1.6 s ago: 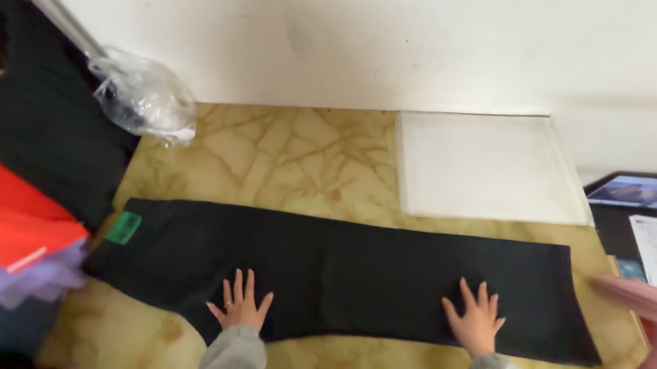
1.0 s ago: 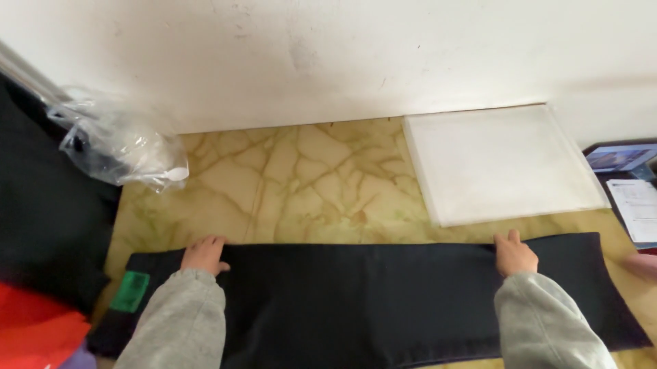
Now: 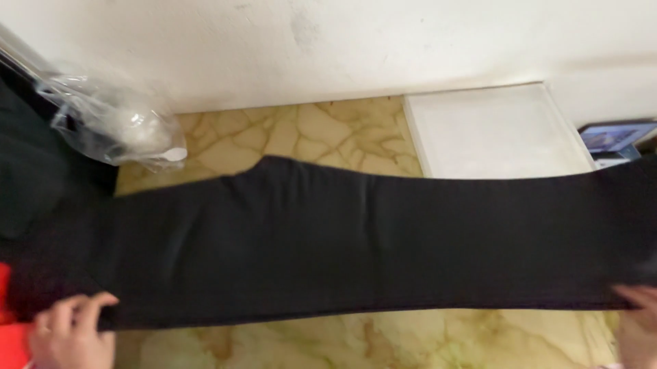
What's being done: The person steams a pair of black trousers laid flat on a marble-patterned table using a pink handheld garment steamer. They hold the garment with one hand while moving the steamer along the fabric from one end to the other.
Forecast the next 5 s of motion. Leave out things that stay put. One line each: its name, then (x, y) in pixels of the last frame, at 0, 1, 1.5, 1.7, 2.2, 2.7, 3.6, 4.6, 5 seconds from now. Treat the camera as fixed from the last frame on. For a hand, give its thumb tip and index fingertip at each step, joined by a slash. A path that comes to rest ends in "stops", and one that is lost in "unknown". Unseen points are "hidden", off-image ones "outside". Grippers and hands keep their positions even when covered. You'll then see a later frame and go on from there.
black trousers: (359, 244) (341, 278) (344, 279) (344, 278) (357, 270) stops
left hand: (99, 335)/(111, 299) (131, 322)/(140, 334) (128, 326)/(155, 328) (137, 337)/(139, 347) (387, 305)/(377, 274) (387, 304)/(368, 272) (394, 303)/(381, 272) (238, 242)/(240, 217) (136, 263)/(105, 256)
right hand: (605, 310)/(615, 283) (575, 320)/(579, 331) (592, 322)/(586, 331) (587, 342)/(611, 347) (390, 291)/(395, 264) (530, 289)/(568, 278) (482, 254)/(502, 233) (417, 264)/(420, 241) (415, 265)/(418, 241)

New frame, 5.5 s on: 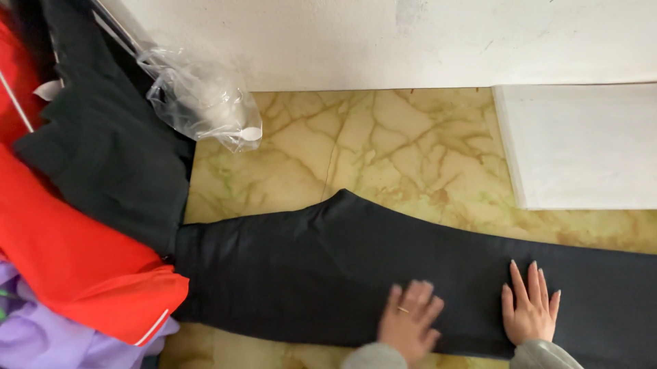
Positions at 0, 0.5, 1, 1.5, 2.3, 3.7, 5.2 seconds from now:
left hand: (437, 335)/(439, 301) (223, 276)/(198, 257) (443, 325)/(443, 287) (514, 332)/(513, 301) (541, 329)/(529, 291) (587, 352)/(597, 315) (543, 359)/(550, 324)
right hand: (505, 290)/(514, 264) (501, 289)/(511, 264) (506, 301)/(515, 278) outside outside outside outside

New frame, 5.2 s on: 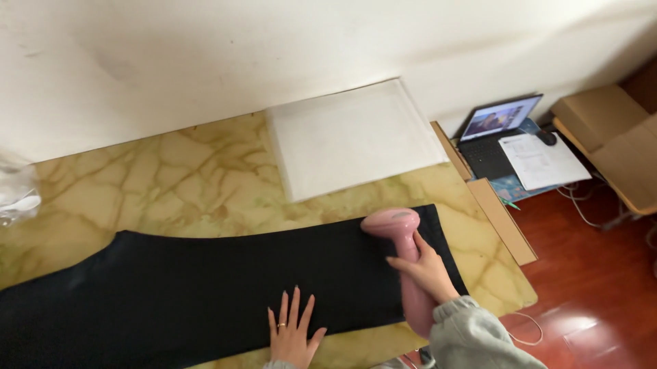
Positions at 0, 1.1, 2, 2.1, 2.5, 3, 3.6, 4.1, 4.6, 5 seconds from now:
pink handheld garment steamer: (409, 261) outside (382, 261) (382, 265) (401, 338) outside (369, 269) (374, 305) outside (354, 339)
left hand: (325, 329)/(312, 296) (325, 331)/(316, 291) (290, 351)/(284, 317) (290, 352)/(283, 317) (285, 351)/(283, 315) (281, 352)/(284, 316) (268, 363)/(265, 325) (265, 361)/(261, 323) (259, 360)/(260, 322) (249, 364)/(252, 330)
right hand: (390, 260)/(411, 227) outside/(429, 358) (352, 253)/(369, 233) (352, 258)/(373, 235) (369, 335)/(385, 302) outside/(379, 357) (331, 263)/(347, 244) (336, 302)/(352, 277) outside (305, 338)/(319, 315)

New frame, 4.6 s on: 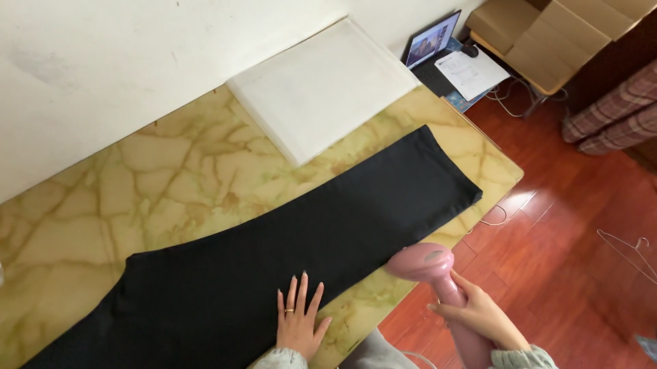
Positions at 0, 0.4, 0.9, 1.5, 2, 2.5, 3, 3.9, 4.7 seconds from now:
pink handheld garment steamer: (451, 300) (410, 262) (361, 218) (425, 292) (419, 263) (351, 227) (385, 278) (340, 256) (367, 291)
left hand: (331, 317)/(322, 283) (322, 325)/(315, 295) (316, 333)/(301, 306) (306, 319)/(306, 307) (317, 304)/(316, 294) (306, 326)/(309, 313) (270, 352)/(256, 323) (267, 353)/(256, 328) (254, 357)/(256, 334)
right hand: (434, 307)/(429, 285) (389, 269)/(387, 247) (341, 220)/(345, 202) (408, 301)/(408, 275) (398, 271)/(398, 245) (328, 226)/(336, 198) (366, 283)/(372, 246) (316, 257)/(323, 233) (347, 301)/(350, 267)

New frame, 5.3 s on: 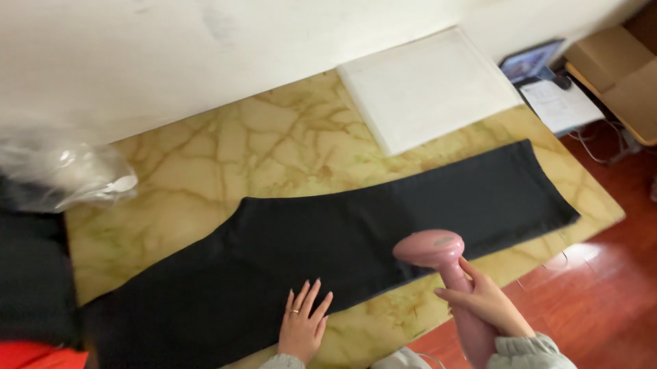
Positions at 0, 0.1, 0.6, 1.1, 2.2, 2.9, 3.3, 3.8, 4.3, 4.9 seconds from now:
pink handheld garment steamer: (458, 289) (445, 270) (411, 220) (439, 284) (388, 228) (421, 319) (426, 340) (360, 236) (367, 256) (401, 358)
left hand: (325, 315)/(332, 294) (323, 315)/(331, 295) (316, 325)/(322, 302) (315, 322)/(322, 302) (309, 331)/(313, 309) (299, 338)/(307, 315) (302, 340)/(309, 316) (296, 344)/(299, 321) (292, 349)/(294, 323) (286, 355)/(291, 328)
right hand: (437, 292)/(440, 262) (420, 271)/(423, 246) (390, 217)/(397, 203) (419, 285)/(421, 256) (366, 221)/(375, 200) (400, 320)/(409, 289) (403, 342)/(412, 308) (337, 231)/(355, 202) (344, 253)/(354, 228) (376, 362)/(387, 339)

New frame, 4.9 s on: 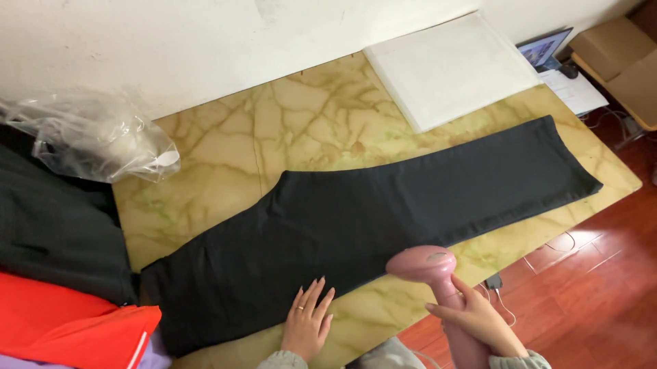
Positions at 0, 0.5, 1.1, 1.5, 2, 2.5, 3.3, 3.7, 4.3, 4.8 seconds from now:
pink handheld garment steamer: (451, 303) (398, 225) (377, 216) (414, 293) (403, 284) (338, 216) (400, 320) (382, 294) (311, 217) (320, 228)
left hand: (330, 314)/(335, 289) (328, 317)/(329, 289) (313, 317)/(317, 295) (251, 300)/(225, 281) (256, 301)/(230, 281) (256, 306)/(223, 286) (256, 300)/(228, 279) (258, 298)/(227, 279) (258, 302)/(223, 282) (258, 304)/(225, 284)
right hand: (428, 306)/(433, 290) (376, 223)/(381, 205) (356, 211)/(364, 190) (392, 295)/(398, 268) (380, 286)/(385, 262) (316, 211)/(327, 196) (379, 334)/(389, 300) (363, 304)/(367, 271) (287, 213)/(298, 198) (295, 222)/(306, 201)

